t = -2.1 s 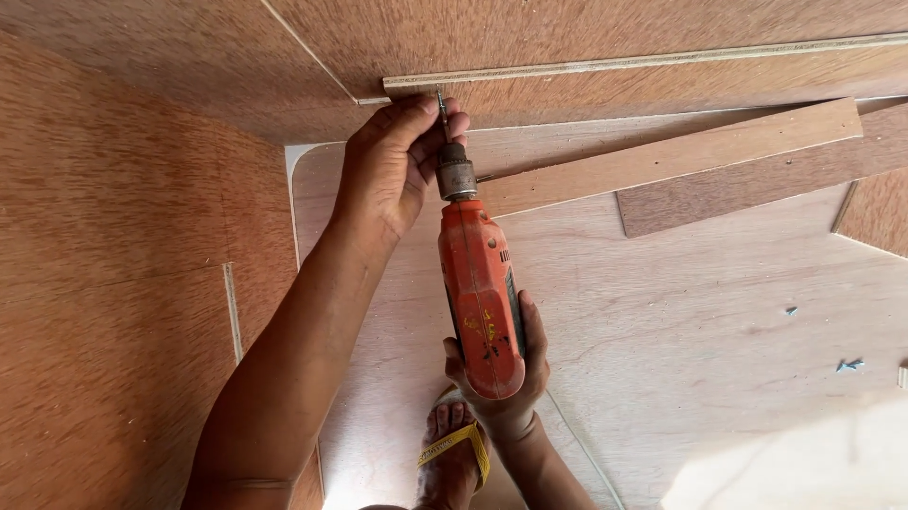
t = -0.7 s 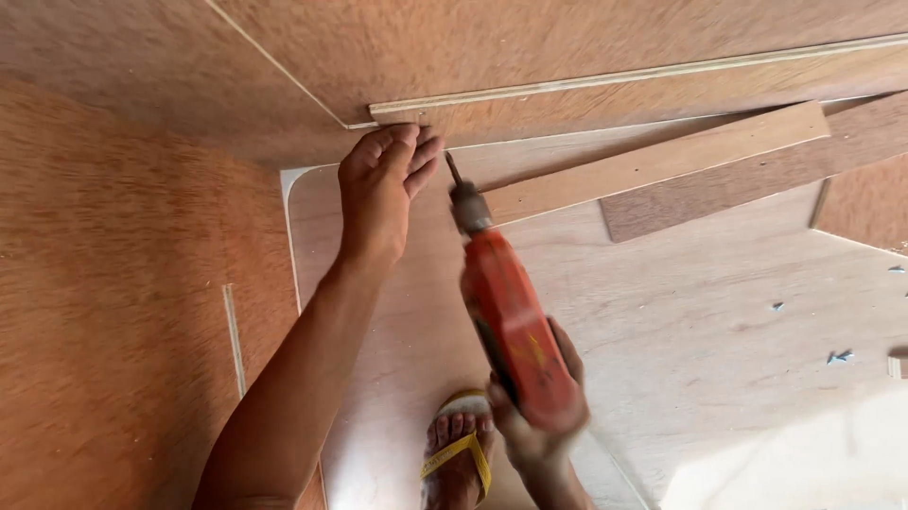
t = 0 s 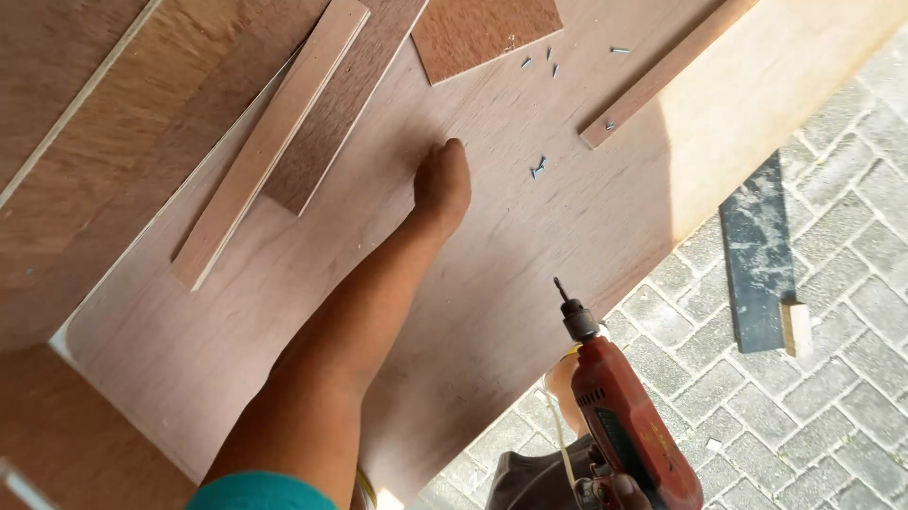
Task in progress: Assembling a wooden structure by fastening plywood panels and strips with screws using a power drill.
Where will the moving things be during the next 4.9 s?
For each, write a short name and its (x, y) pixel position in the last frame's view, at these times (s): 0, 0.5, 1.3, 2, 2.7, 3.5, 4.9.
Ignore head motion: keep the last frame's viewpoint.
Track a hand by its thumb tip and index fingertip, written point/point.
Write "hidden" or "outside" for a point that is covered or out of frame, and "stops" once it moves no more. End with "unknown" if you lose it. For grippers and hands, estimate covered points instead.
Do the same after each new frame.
red power drill: (443, 410) (767, 451) (439, 185) (409, 149) (389, 95) (385, 92) (660, 290)
small silver screw: hidden hidden (277, 52) (264, 7) outside outside outside
left hand: (459, 152)/(460, 159) (468, 236)/(469, 230) (257, 37)/(265, 43) outside outside outside (518, 181)/(525, 176)

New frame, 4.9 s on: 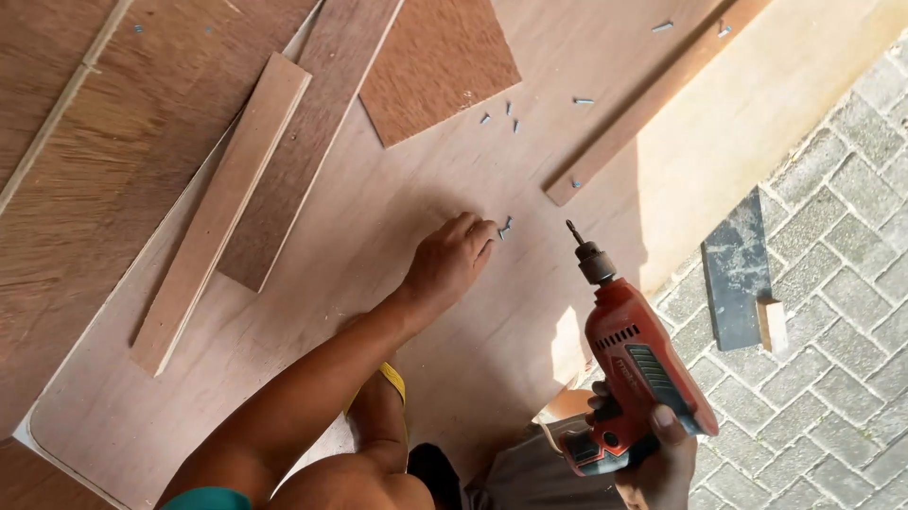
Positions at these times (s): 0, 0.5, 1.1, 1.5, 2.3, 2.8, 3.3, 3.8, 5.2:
red power drill: (638, 366) (567, 361) (468, 354) (381, 340) (264, 341) (227, 320) (230, 318) (201, 318) hidden
small silver screw: hidden hidden hidden (243, 256) (151, 243) (107, 227) (104, 225) (108, 226) hidden
left hand: (486, 240)/(493, 235) (507, 233)/(504, 232) (306, 264)/(306, 254) (231, 251)/(236, 246) (159, 246)/(165, 245) (115, 228)/(120, 228) (108, 226)/(118, 226) (108, 235)/(120, 231) (514, 233)/(511, 222)

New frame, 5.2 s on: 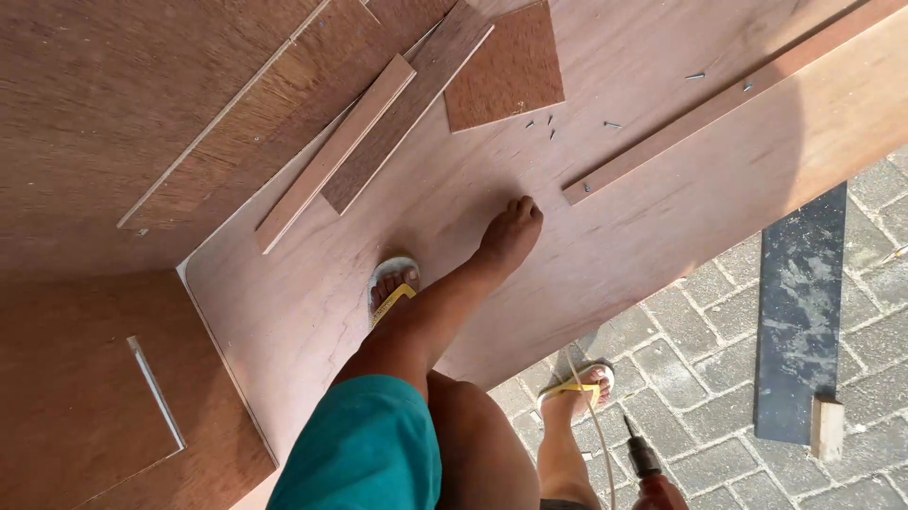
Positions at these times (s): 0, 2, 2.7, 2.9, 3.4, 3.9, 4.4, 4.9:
red power drill: hidden outside outside outside outside (347, 295) (439, 222) (442, 214)
left hand: (528, 226)/(529, 217) outside outside outside outside (361, 482)/(368, 474) (350, 309)/(352, 310) (342, 302)/(340, 303)

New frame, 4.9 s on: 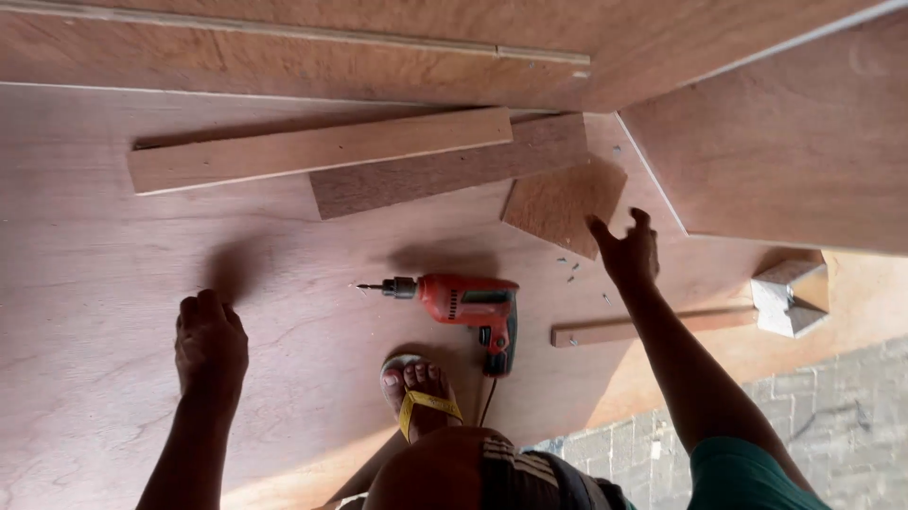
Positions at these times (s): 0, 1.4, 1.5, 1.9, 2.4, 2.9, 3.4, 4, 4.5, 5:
red power drill: (464, 302) (464, 302) (464, 302) (464, 302) (464, 302) (464, 302) (464, 302) (465, 290) (463, 285) (386, 293)
small square plywood piece: (565, 204) (78, 333) outside outside outside outside outside stops
left hand: (224, 309)/(217, 309) (18, 500)/(19, 482) outside outside outside outside (151, 350)/(159, 345) (213, 323)/(194, 298) (222, 325)/(228, 314) (135, 394)/(125, 377)
right hand: (588, 219)/(632, 210) (87, 307)/(69, 226) (44, 309)/(38, 242) (219, 379)/(226, 334) outside outside (444, 262)/(441, 259) (495, 293)/(494, 303) (501, 281)/(472, 302) (433, 289)/(410, 308)

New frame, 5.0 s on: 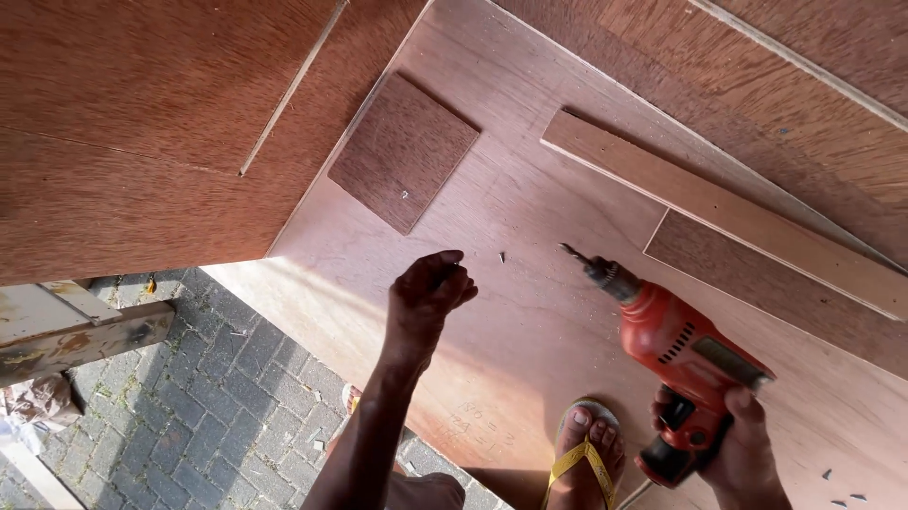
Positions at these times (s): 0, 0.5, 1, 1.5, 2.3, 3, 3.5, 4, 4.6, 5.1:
red power drill: (681, 354) (572, 324) (563, 327) (603, 308) (627, 310) (548, 305) (528, 295) (526, 298) (602, 308) (637, 335)
small square plywood piece: (404, 153) (404, 153) (404, 153) (404, 153) (453, 185) (411, 201) (417, 204) (417, 202) (421, 203) (406, 193)
small silver screw: hidden (412, 244) (420, 237) (482, 203) (503, 214) (409, 220) (393, 218) (392, 217) (384, 206) (377, 186)
left hand: (464, 275)/(461, 258) (392, 225)/(404, 232) (406, 225)/(414, 232) (387, 191)/(324, 211) (404, 211)/(394, 199) (377, 228)/(367, 238) (381, 231)/(371, 245) (384, 231)/(367, 239) (376, 222)/(357, 216) (516, 262)/(497, 261)
right hand: (737, 389)/(671, 381) (589, 369)/(580, 320) (576, 374)/(570, 319) (636, 332)/(592, 319) (650, 336)/(617, 326) (550, 353)/(561, 323) (533, 337)/(541, 304) (526, 341)/(539, 309) (602, 353)/(600, 352) (633, 368)/(630, 359)

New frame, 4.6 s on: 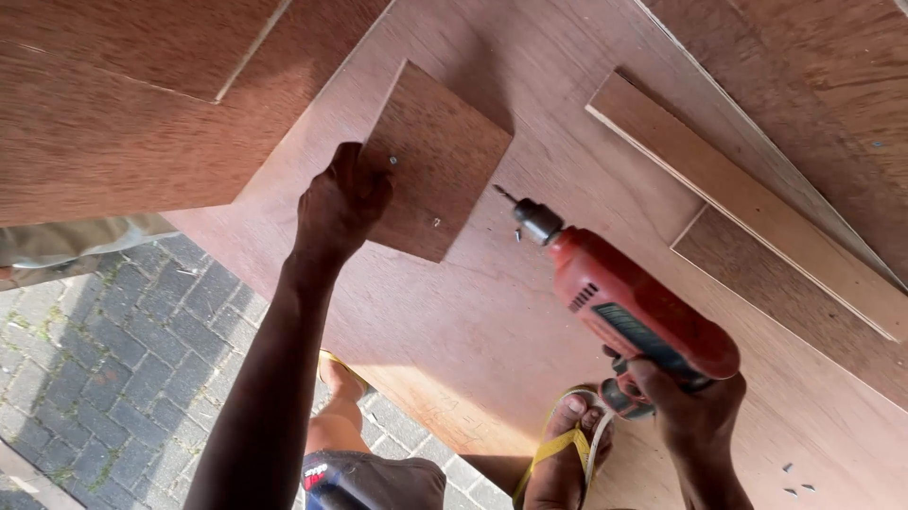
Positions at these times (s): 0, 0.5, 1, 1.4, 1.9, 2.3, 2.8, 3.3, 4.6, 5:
red power drill: (638, 312) (666, 340) (656, 335) (615, 252) (522, 203) (515, 199) (428, 189) (434, 190) (583, 285) (476, 179)
small square plywood piece: (433, 160) (412, 144) (412, 144) (412, 144) (412, 144) (412, 144) (412, 144) (412, 144) (359, 64) outside
small silver screw: (392, 160) (381, 131) (381, 131) (381, 131) (381, 131) (381, 131) (381, 131) (381, 131) (332, 74) outside
small silver screw: (518, 235) (516, 236) (421, 206) (433, 194) (448, 181) (448, 182) hidden hidden (394, 110) (332, 4)
left hand: (385, 180)/(360, 170) (530, 239)/(509, 235) (435, 190)/(440, 184) (451, 182)/(445, 180) (453, 183)/(448, 177) (454, 185)/(449, 178) (452, 186)/(445, 176) (448, 188)/(442, 174) (285, 130)/(287, 118) (201, 5)/outside
right hand: (638, 363)/(634, 361) (661, 378)/(656, 366) (654, 378)/(652, 354) (622, 306)/(653, 258) (533, 252)/(551, 194) (522, 247)/(544, 182) (437, 248)/(465, 171) (449, 245)/(468, 165) (591, 320)/(586, 314) (477, 234)/(492, 210)

